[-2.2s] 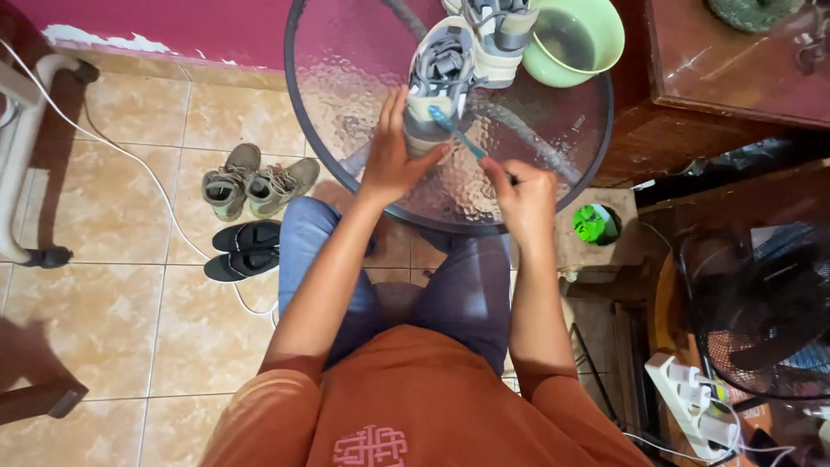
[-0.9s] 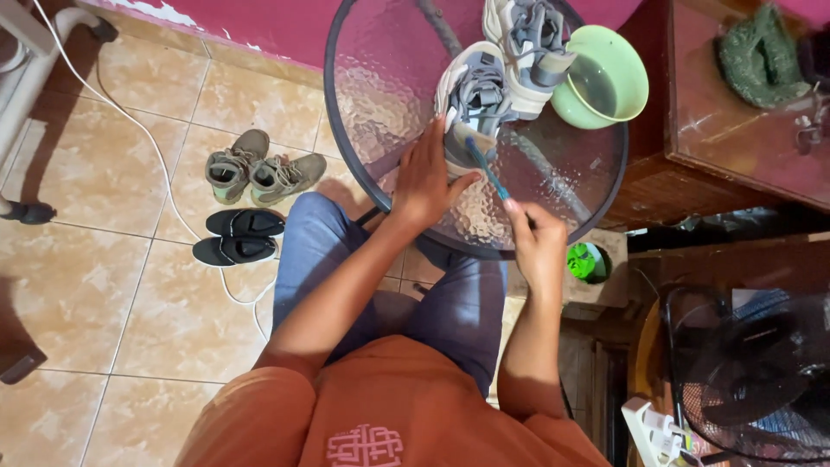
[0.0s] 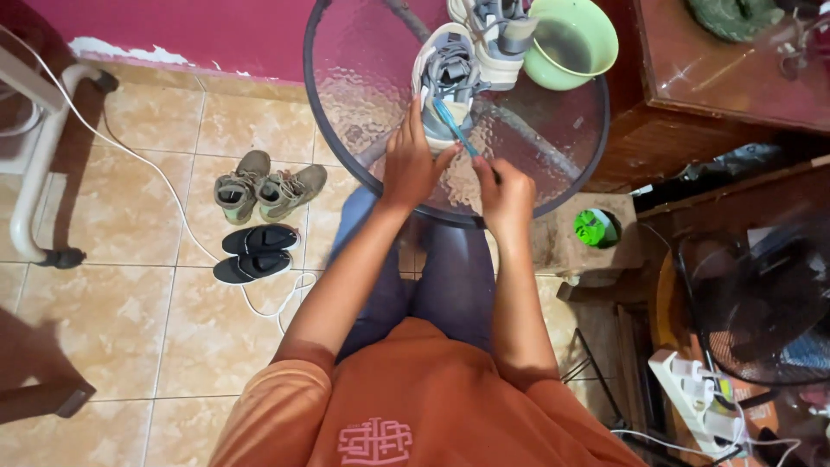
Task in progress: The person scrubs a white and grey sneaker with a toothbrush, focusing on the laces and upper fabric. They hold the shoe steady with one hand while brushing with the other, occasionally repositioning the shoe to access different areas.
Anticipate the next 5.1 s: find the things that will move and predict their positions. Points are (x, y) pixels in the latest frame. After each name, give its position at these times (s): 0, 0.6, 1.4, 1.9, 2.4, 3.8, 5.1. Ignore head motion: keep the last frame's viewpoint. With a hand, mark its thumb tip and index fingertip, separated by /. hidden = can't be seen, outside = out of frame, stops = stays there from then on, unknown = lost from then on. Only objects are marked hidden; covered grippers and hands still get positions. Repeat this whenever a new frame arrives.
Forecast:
white and grey sneaker: (445, 83) (448, 88) (446, 81) (443, 84) (444, 80) (463, 81) (457, 92)
blue toothbrush: (464, 139) (460, 125) (452, 141) (491, 88) (461, 129) (494, 145) (469, 162)
left hand: (463, 148)/(417, 95) (466, 146)/(426, 98) (462, 151)/(424, 96) (460, 146)/(416, 96) (459, 145)/(414, 98) (469, 149)/(444, 78) (461, 96)/(431, 98)
right hand: (476, 161)/(482, 173) (474, 151)/(474, 145) (469, 158)/(472, 158) (511, 107)/(511, 106) (479, 143)/(477, 142) (504, 162)/(501, 166) (475, 191)/(469, 199)

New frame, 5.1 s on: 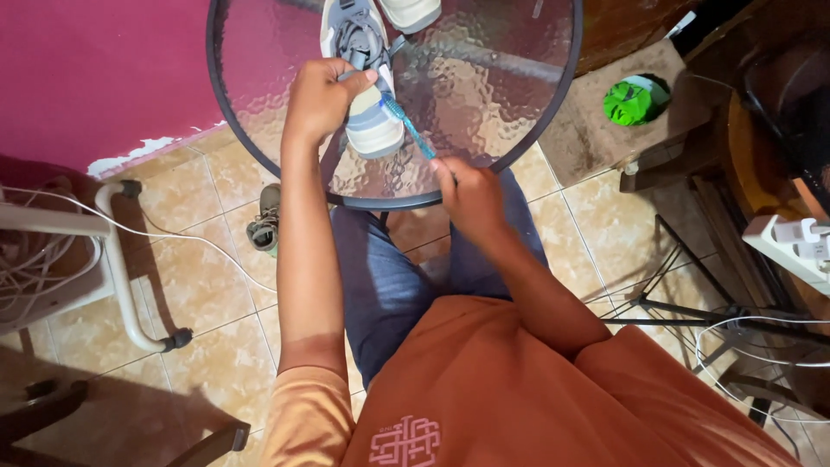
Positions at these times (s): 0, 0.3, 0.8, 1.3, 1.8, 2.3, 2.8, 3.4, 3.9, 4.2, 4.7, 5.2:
white and grey sneaker: (364, 73) (361, 73) (362, 70) (362, 80) (361, 82) (362, 84) (362, 83) (340, 88) (362, 95) (367, 91) (363, 85) (348, 83)
blue toothbrush: (418, 137) (419, 132) (457, 132) (416, 137) (398, 144) (413, 134) (403, 143) (404, 178) (448, 128) (444, 122) (445, 117) (438, 115)
left hand: (373, 72)/(339, 96) (374, 72)/(360, 97) (380, 104)/(366, 84) (366, 95)/(362, 73) (362, 94)/(360, 69) (364, 91)/(364, 69) (368, 89)/(363, 72) (390, 114)/(381, 80) (416, 83)/(399, 78) (420, 75)/(415, 67) (421, 69)/(417, 59) (409, 77)/(405, 55)
right hand: (436, 166)/(438, 174) (439, 163)/(439, 169) (474, 163)/(468, 168) (434, 161)/(433, 167) (419, 168)/(419, 168) (433, 158)/(433, 161) (424, 162)/(419, 164) (424, 185)/(428, 188) (479, 135)/(474, 135) (469, 121)/(469, 125) (470, 106)/(469, 107) (465, 109)/(467, 104)

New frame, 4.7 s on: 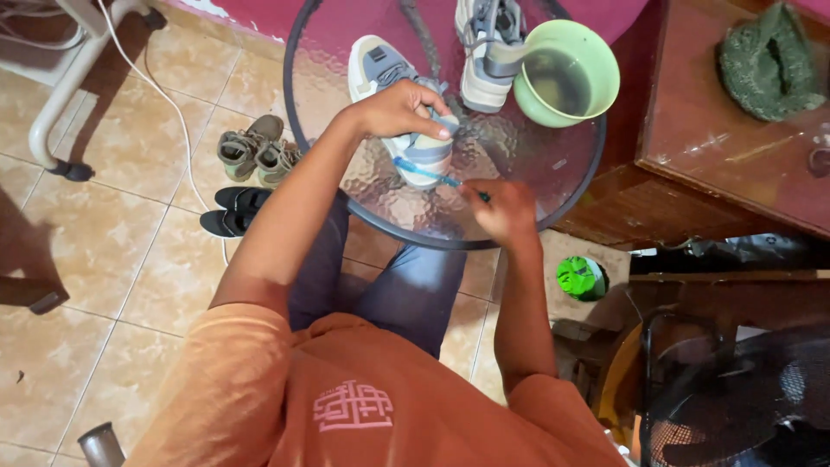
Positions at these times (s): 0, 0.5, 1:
white and grey sneaker: (401, 110) (391, 100) (373, 91)
left hand: (448, 135)/(451, 125) (435, 132)/(445, 116) (417, 130)/(426, 125)

